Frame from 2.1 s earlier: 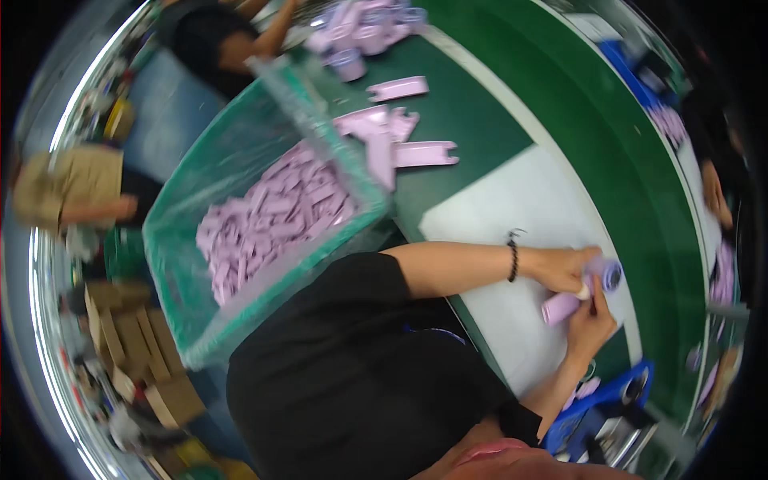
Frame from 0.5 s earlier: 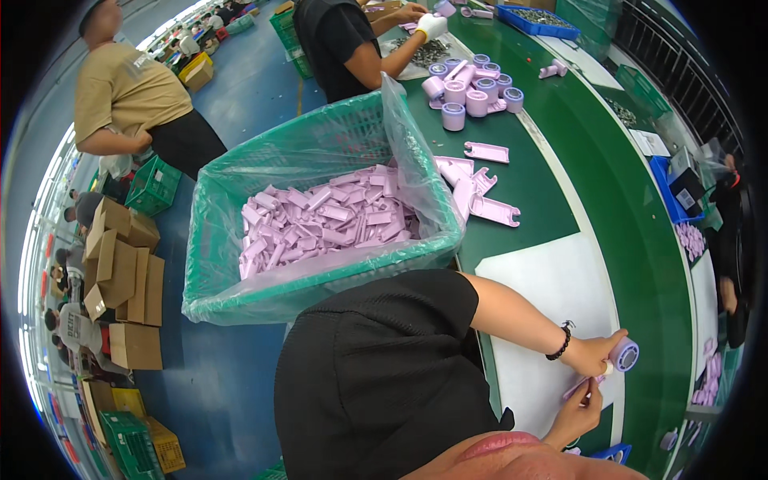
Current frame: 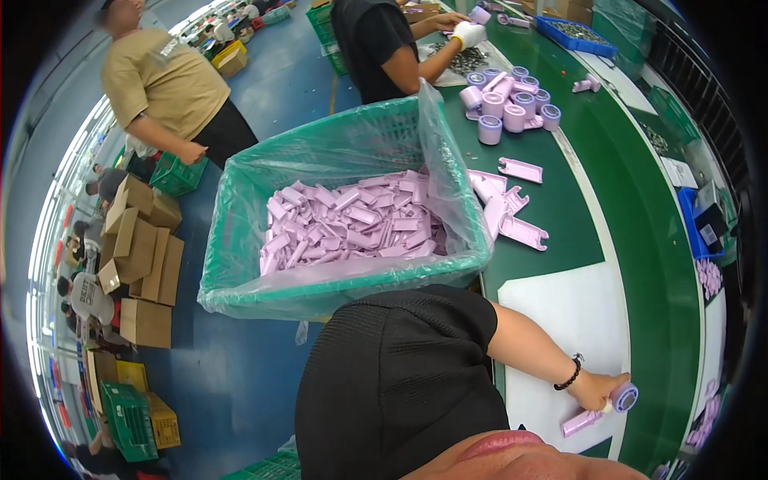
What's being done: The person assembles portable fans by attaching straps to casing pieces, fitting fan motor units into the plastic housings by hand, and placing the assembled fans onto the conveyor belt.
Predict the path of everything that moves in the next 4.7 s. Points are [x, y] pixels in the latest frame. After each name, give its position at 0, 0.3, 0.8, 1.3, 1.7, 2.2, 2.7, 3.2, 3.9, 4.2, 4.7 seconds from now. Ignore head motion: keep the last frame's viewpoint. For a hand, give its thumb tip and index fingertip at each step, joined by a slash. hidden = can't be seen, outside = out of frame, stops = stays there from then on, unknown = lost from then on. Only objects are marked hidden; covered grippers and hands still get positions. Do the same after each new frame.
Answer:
purple fan with pink handle: [605, 408] [600, 410] [625, 431] outside [602, 473] [603, 458] [604, 449] [580, 437] [600, 421] [613, 352] [662, 299]
left hand: [598, 405]/[622, 389] [596, 408]/[618, 394] [598, 402]/[616, 390] [588, 422]/[604, 414] [587, 419]/[608, 410] [579, 424]/[595, 421] [577, 428]/[595, 427] [573, 433]/[592, 432] [598, 420]/[627, 394] [591, 346]/[610, 328] [540, 349]/[552, 350]
right hand: [590, 461]/[606, 440] outside outside unknown

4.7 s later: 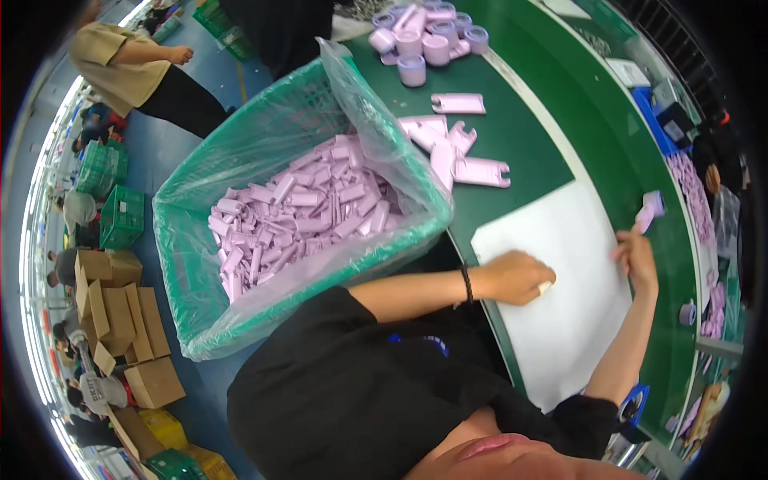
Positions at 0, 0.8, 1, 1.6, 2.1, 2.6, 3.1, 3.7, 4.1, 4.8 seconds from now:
white elastic band: hidden hidden [466, 149] [501, 103] [537, 236] [425, 270] [321, 267] [532, 275] [603, 277] hidden
left hand: [533, 284]/[545, 281] [539, 274]/[539, 270] [534, 276]/[533, 274] [537, 266]/[545, 264] [523, 236]/[534, 236] [399, 252]/[414, 249] [252, 186]/[269, 204] [515, 275]/[494, 282] [602, 269]/[604, 273] [585, 235]/[598, 232]
right hand: [626, 229]/[618, 241] [468, 180]/[473, 180] [478, 160]/[479, 160] [504, 90]/[492, 94] [545, 239]/[545, 243] [451, 299]/[453, 306] [397, 350]/[399, 352] [492, 296]/[491, 304] [588, 282]/[581, 288] [585, 278]/[577, 282]

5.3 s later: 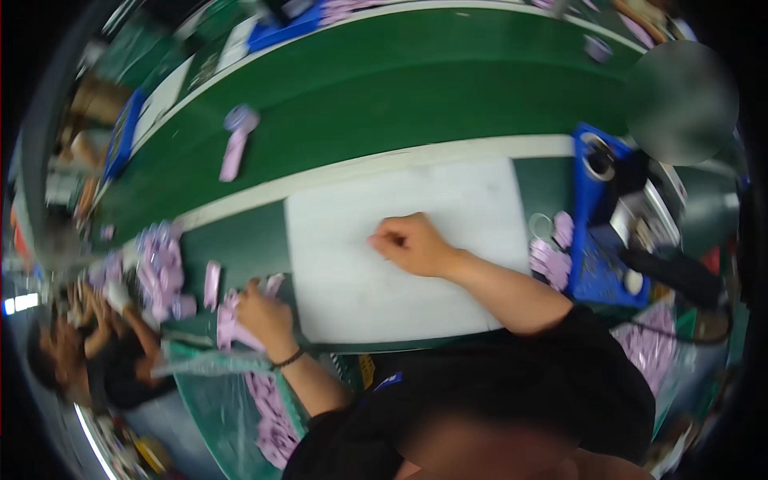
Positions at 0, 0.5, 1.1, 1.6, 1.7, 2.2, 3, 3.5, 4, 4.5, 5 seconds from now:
pink handle casing: [271, 287] [350, 205] [345, 173] [355, 170] [352, 169] [349, 170] [372, 192] [399, 202] [405, 215] [405, 236] hidden
purple fan motor head: [596, 48] [596, 48] [596, 48] [596, 48] [596, 48] [560, 28] [348, 283] [399, 182] [430, 181] [437, 197] [425, 216]
left hand: [266, 305]/[257, 282] [354, 206]/[350, 192] [357, 173]/[348, 155] [367, 181]/[350, 149] [368, 179]/[355, 154] [358, 166]/[357, 147] [382, 191]/[387, 166] [404, 213]/[415, 195] [408, 230]/[412, 208] [384, 217]/[381, 200] [377, 220]/[376, 205]
right hand: [375, 243]/[383, 250] [414, 259]/[406, 246] [395, 141]/[386, 131] [540, 27]/[535, 17] [554, 30]/[548, 20] [541, 33]/[536, 22] [458, 145]/[462, 128] [433, 177]/[456, 133] [422, 206]/[432, 147] [413, 215]/[412, 176] [412, 224]/[400, 210]

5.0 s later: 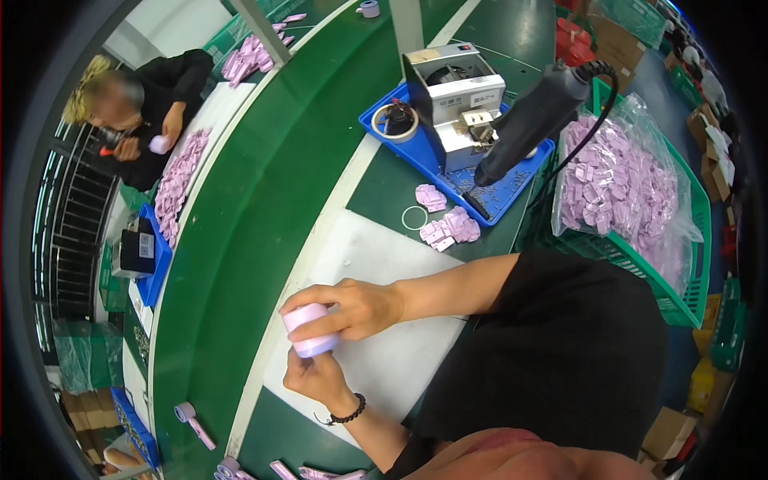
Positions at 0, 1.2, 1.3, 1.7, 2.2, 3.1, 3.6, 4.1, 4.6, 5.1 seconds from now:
pink handle casing: hidden [336, 334] [340, 331] [343, 333] [348, 334] [348, 332] [351, 336] [363, 327] [350, 329] [333, 333]
purple fan motor head: [311, 329] [334, 293] [336, 289] [331, 294] [328, 293] [330, 291] [323, 290] [312, 293] [286, 325] [268, 351]
small pink cover piece: hidden hidden hidden [393, 227] [350, 289] [361, 302] [365, 292] [368, 283] [372, 275] [372, 275]
left hand: [318, 346]/[307, 338] [321, 327]/[305, 304] [322, 329]/[307, 305] [328, 327]/[312, 304] [331, 324]/[315, 303] [333, 323]/[315, 302] [338, 329]/[310, 302] [342, 320]/[304, 300] [317, 319]/[296, 305] [297, 329]/[267, 323]
right hand: [326, 332]/[298, 340] [424, 240]/[426, 237] [430, 239]/[430, 237] [422, 232]/[420, 225] [412, 300]/[401, 294] [397, 310]/[390, 303] [343, 319]/[341, 319] [348, 311]/[328, 307] [358, 322]/[326, 305] [378, 301]/[361, 296]

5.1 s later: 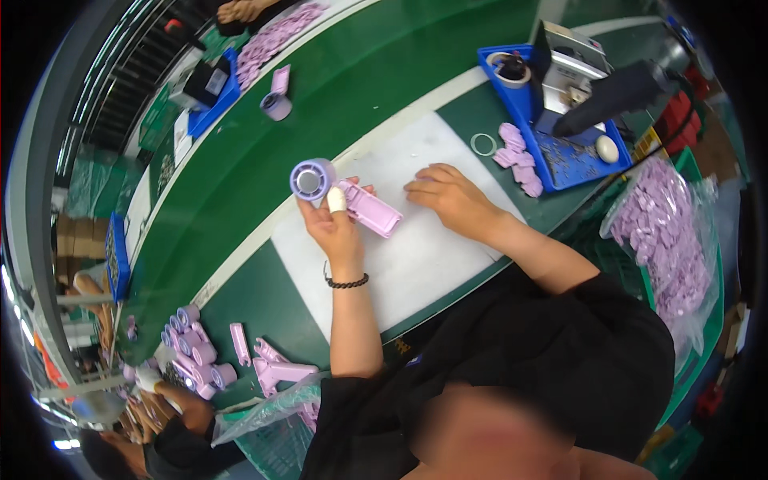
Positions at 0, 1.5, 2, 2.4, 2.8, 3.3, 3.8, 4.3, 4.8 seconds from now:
dark electric screwdriver: [614, 96] [600, 78] [587, 90] [600, 104] [604, 108] [604, 110] [606, 115] [608, 122] [610, 124]
pink handle casing: [371, 210] [462, 5] [438, 22] [441, 17] [422, 6] [423, 13] [422, 16] [389, 10] [374, 19]
purple fan motor head: [313, 180] outside outside outside outside outside outside outside outside
left hand: [340, 189]/[314, 172] outside outside outside outside outside outside outside outside
right hand: [425, 205]/[413, 192] [582, 104]/[609, 65] [556, 133]/[554, 91] [568, 135]/[567, 106] [571, 139]/[572, 114] [575, 140]/[573, 111] [580, 137]/[570, 91] [577, 143]/[573, 95] [581, 143]/[576, 94]

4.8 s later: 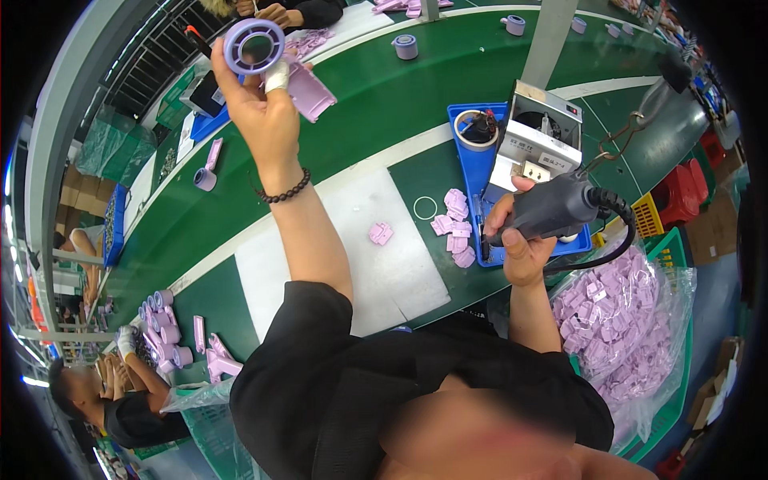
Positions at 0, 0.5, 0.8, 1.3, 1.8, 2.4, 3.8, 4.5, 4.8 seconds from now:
dark electric screwdriver: [546, 210] [552, 225] [566, 236] [560, 241] [566, 236] [562, 242] [431, 212] stops
pink handle casing: [308, 92] [340, 50] [337, 56] [313, 80] [287, 81] [276, 82] [322, 239] [304, 187] [315, 201]
purple fan motor head: [253, 47] outside [275, 2] [257, 32] [239, 42] [233, 47] [297, 192] [266, 154] [284, 165]
white elastic band: [425, 208] [425, 208] [425, 208] [425, 208] [425, 208] [425, 208] [413, 200] [327, 154] [326, 176]
left hand: [282, 68]/[225, 39] [322, 10]/outside [307, 26]/outside [283, 63]/[235, 28] [266, 63]/[214, 38] [257, 66]/[206, 42] [310, 218]/[321, 191] [280, 170]/[291, 150] [294, 181]/[304, 167]
right hand: [497, 231]/[512, 173] [489, 250]/[501, 192] [492, 259]/[506, 197] [491, 261]/[502, 200] [496, 257]/[506, 197] [500, 253]/[512, 195] [422, 203]/[417, 197] [334, 170]/[331, 163] [335, 188]/[331, 181]

